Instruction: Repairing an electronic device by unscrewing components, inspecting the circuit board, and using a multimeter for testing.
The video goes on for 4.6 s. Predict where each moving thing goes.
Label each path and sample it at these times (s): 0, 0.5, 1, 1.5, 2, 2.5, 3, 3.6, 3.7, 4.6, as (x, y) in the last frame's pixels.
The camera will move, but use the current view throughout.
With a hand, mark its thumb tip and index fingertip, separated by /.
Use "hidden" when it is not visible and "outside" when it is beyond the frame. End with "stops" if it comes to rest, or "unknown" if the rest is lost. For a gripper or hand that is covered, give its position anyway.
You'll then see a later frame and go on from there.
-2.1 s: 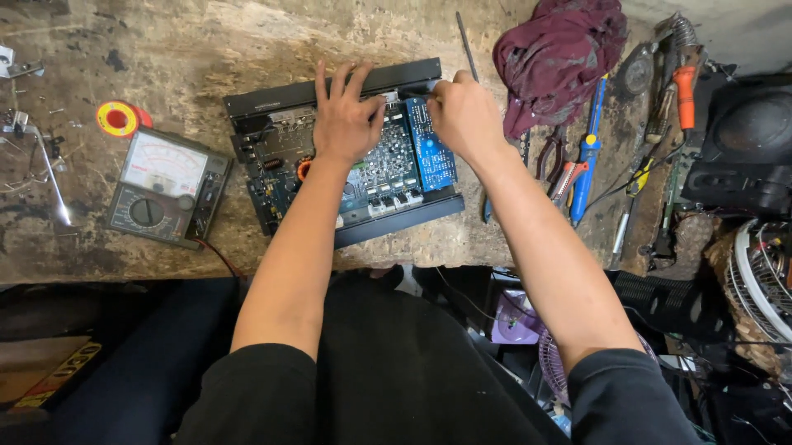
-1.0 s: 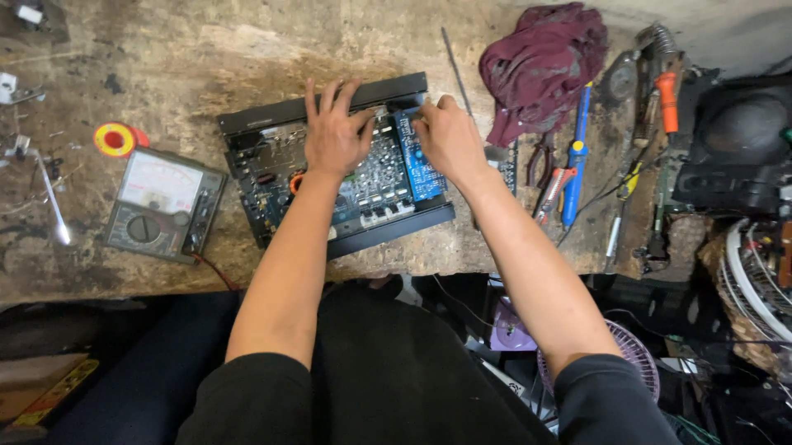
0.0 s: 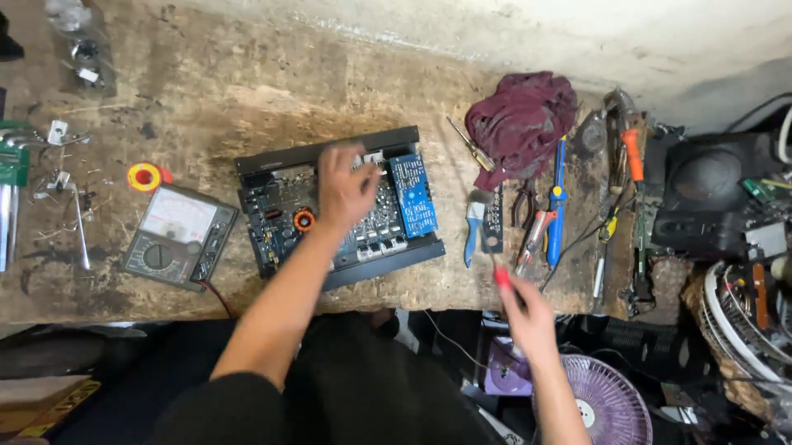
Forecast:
long screwdriver with red and black handle: (493, 257) (435, 250) (383, 180) (327, 155) (392, 203) (377, 250) (383, 261) (386, 294) (391, 298) (396, 297)
left hand: (379, 167)/(373, 170) (397, 180)/(393, 177) (396, 166)/(396, 169) (411, 163)/(419, 172) (370, 190)/(377, 192) (79, 254)/(58, 251) (80, 257)/(75, 251) (50, 238)/(45, 236) (35, 221)/(13, 216) (46, 207)/(27, 197)
right hand: (498, 286)/(502, 276) (502, 324)/(501, 294) (532, 299)/(543, 276) (526, 249)/(548, 207) (543, 205)/(561, 178) (493, 191)/(504, 191) (454, 200)/(449, 199) (490, 255)/(496, 244) (494, 259)/(500, 248) (490, 261)/(494, 251)

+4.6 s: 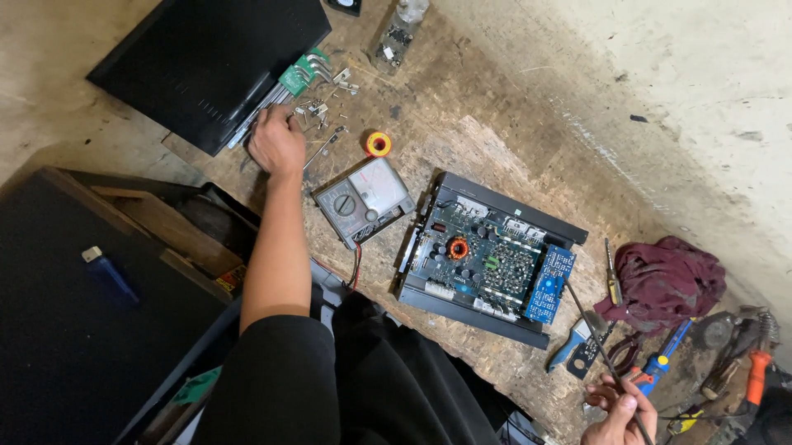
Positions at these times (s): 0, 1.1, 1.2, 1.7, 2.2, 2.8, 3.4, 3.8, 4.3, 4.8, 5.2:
long screwdriver with red and black handle: (621, 389) outside outside outside (612, 438) (605, 440) outside outside (611, 443) outside outside
small metal clamp with screw: (319, 111) (319, 111) (319, 111) (319, 111) (319, 111) (319, 111) (319, 111) (319, 111) (322, 120) (343, 129) (362, 137)
left hand: (294, 122)/(292, 109) (523, 226)/(506, 198) (526, 227)/(508, 197) (453, 183)/(456, 170) (268, 143)/(268, 134) (299, 114)/(296, 105) (428, 203)/(431, 200) (452, 191)/(457, 189) (319, 119)/(324, 112) (313, 139)/(314, 131) (356, 147)/(364, 143)
right hand: (631, 393)/(628, 384) outside outside outside (618, 444)/(622, 431) outside/(612, 433) outside/(611, 437) outside outside/(616, 439) outside/(586, 438) outside

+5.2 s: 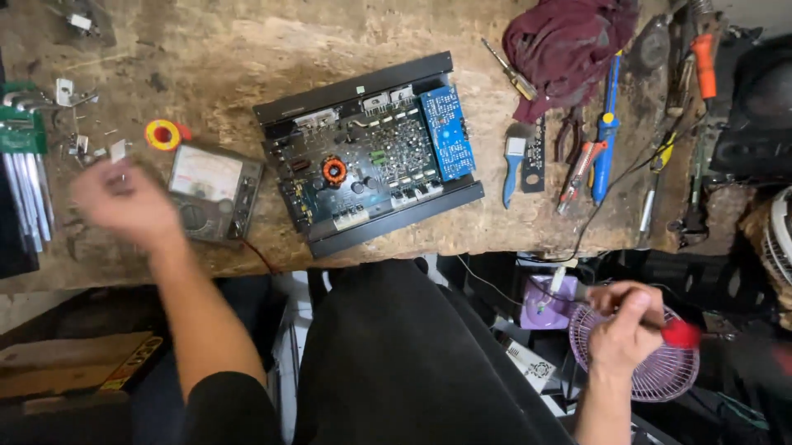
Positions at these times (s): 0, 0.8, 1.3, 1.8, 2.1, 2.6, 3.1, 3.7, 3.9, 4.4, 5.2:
open amplifier with circuit board: (369, 153) (374, 144) (389, 138) (371, 128) (378, 123) stops
long screwdriver with red and black handle: (643, 324) (457, 108) (503, 221) (503, 98) (676, 185) (593, 284) (582, 308) (575, 308) (568, 305) (556, 259) (473, 119)
small metal clamp with screw: (119, 152) (261, 131) (333, 121) (339, 157) (357, 150) (422, 162) (440, 158) (441, 152) (441, 151) hidden hidden
left hand: (121, 168)/(117, 160) (293, 163)/(291, 174) (328, 125)/(324, 119) (337, 164)/(332, 162) (353, 155)/(348, 153) (420, 170)/(417, 166) (442, 165)/(426, 156) (437, 160)/(433, 150) (435, 161)/(433, 150) (436, 120)/(439, 115) (435, 123)/(443, 112)
right hand: (643, 293)/(617, 297) (450, 106)/(449, 104) (496, 219)/(493, 219) (496, 91)/(487, 105) (693, 164)/(647, 148) (617, 274)/(568, 244) (594, 292)/(556, 263) (576, 288)/(542, 268) (566, 288)/(534, 266) (538, 238)/(531, 224) (470, 120)/(465, 113)

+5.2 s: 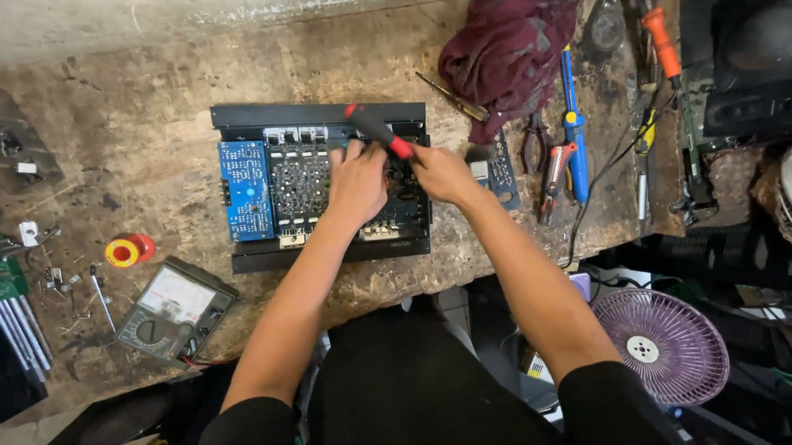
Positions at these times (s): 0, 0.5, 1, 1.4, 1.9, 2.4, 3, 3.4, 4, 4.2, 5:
long screwdriver with red and black handle: (418, 161) (414, 161) (532, 194) (565, 323) (519, 356) (525, 336) (516, 231) (500, 245) (494, 237) (489, 235) (458, 162)
small metal clamp with screw: hidden hidden hidden (378, 177) (380, 180) (385, 180) (385, 128) stops
left hand: (378, 176)/(384, 163) (382, 178)/(385, 165) (381, 176)/(382, 171) (375, 181)/(373, 175) (376, 184)/(377, 177) (380, 183)/(382, 176) (388, 134)/(384, 134) (382, 138)/(381, 140) (380, 129)/(380, 126) (381, 129)/(379, 127) (379, 134)/(381, 133)
right hand: (414, 164)/(409, 155) (413, 164)/(404, 150) (511, 187)/(501, 160) (540, 313)/(532, 294) (496, 328)/(485, 326) (494, 305)/(484, 302) (471, 208)/(472, 200) (466, 222)/(464, 216) (464, 218)/(457, 206) (457, 214)/(451, 202) (421, 144)/(437, 147)

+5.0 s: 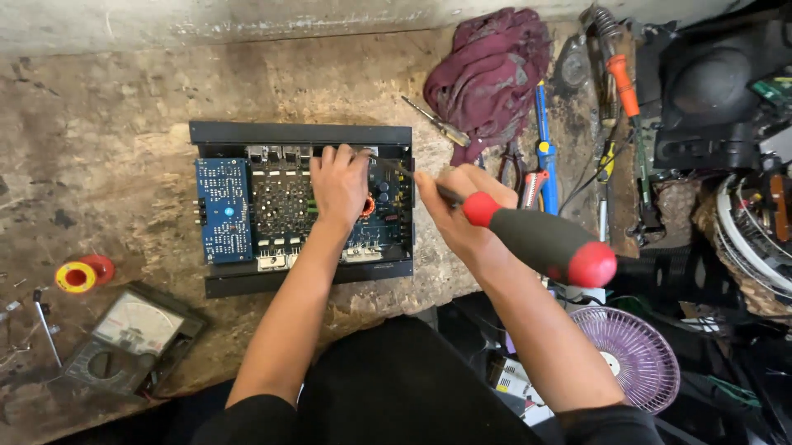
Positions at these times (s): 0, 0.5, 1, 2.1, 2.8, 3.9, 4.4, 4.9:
long screwdriver with red and black handle: (455, 198) (446, 191) (447, 222) (430, 253) (426, 293) (440, 284) (448, 288) (459, 294)
left hand: (366, 159)/(368, 157) (364, 162)/(367, 159) (366, 164)/(368, 160) (383, 186)/(383, 172) (372, 177)/(367, 163) (365, 177)/(369, 166) (360, 177)/(370, 164) (361, 180)/(355, 159)
right hand: (420, 179)/(434, 182) (404, 183)/(410, 176) (407, 203)/(411, 194) (399, 241)/(410, 210) (471, 363)/(491, 334) (468, 332)/(500, 300) (471, 338)/(519, 316) (497, 343)/(528, 310)

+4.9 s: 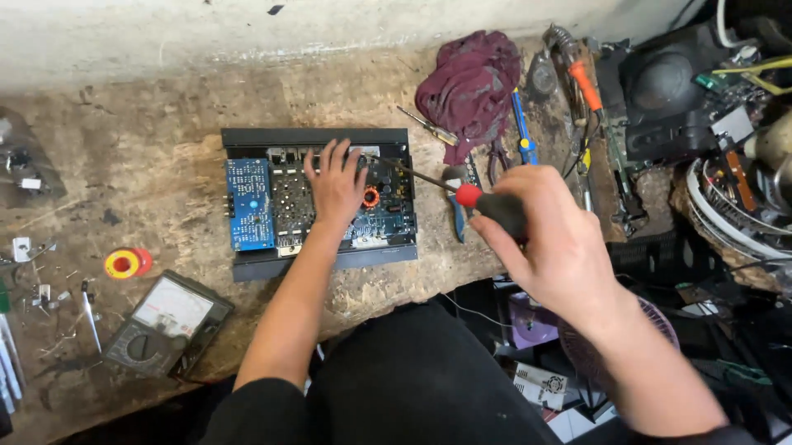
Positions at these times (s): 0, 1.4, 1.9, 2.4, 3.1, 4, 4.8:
long screwdriver with red and black handle: (448, 187) (464, 180) (472, 192) (474, 204) (498, 238) (523, 253) (535, 263)
left hand: (366, 168)/(360, 151) (398, 182)/(364, 144) (398, 186)/(358, 156) (365, 226)/(351, 196) (49, 294)/(32, 296) (36, 286)/(31, 285) (51, 272)/(41, 270)
right hand: (481, 221)/(499, 190) (501, 209)/(521, 195) (504, 222)/(526, 205) (452, 196)/(448, 193) (506, 234)/(495, 230) (522, 245)/(515, 239) (547, 266)/(536, 261)

